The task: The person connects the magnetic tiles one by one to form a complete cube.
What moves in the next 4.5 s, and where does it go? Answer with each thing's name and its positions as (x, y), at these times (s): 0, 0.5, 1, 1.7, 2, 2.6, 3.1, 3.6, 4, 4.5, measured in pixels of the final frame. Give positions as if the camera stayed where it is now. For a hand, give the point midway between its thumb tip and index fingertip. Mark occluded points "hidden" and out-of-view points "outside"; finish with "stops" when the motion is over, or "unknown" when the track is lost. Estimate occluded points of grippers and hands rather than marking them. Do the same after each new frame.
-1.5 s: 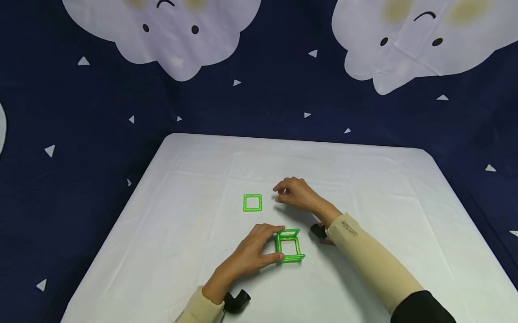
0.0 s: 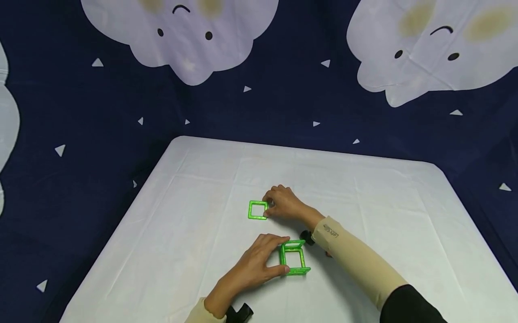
green square magnetic tile: (258, 210) (259, 210) (259, 211) (262, 215) (272, 207) (302, 209) (318, 228) (321, 242) (320, 250) (317, 254)
right hand: (264, 208) (265, 206) (267, 209) (268, 215) (277, 209) (308, 214) (323, 235) (328, 252) (327, 260) (322, 261)

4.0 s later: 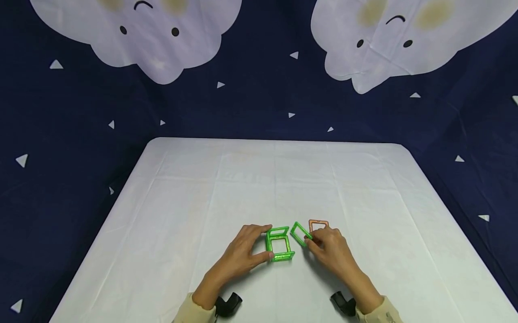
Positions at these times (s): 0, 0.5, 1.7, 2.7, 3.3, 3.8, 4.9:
green square magnetic tile: (301, 235) (299, 239) (292, 241) stops
right hand: (308, 244) (304, 245) (297, 251) (326, 233) (330, 231) stops

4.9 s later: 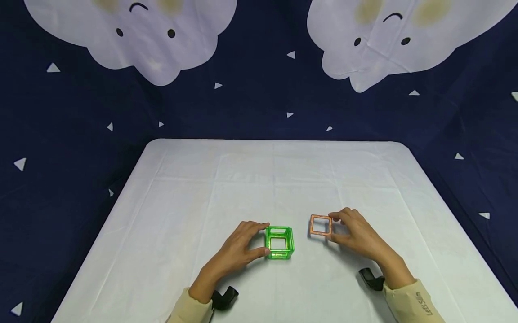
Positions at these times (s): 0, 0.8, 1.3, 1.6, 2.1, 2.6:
orange square magnetic tile: (321, 225) (311, 221) (303, 223) (295, 226) (284, 233) (280, 236)
right hand: (330, 228) (320, 225) (312, 226) (304, 230) (293, 236) (289, 239)

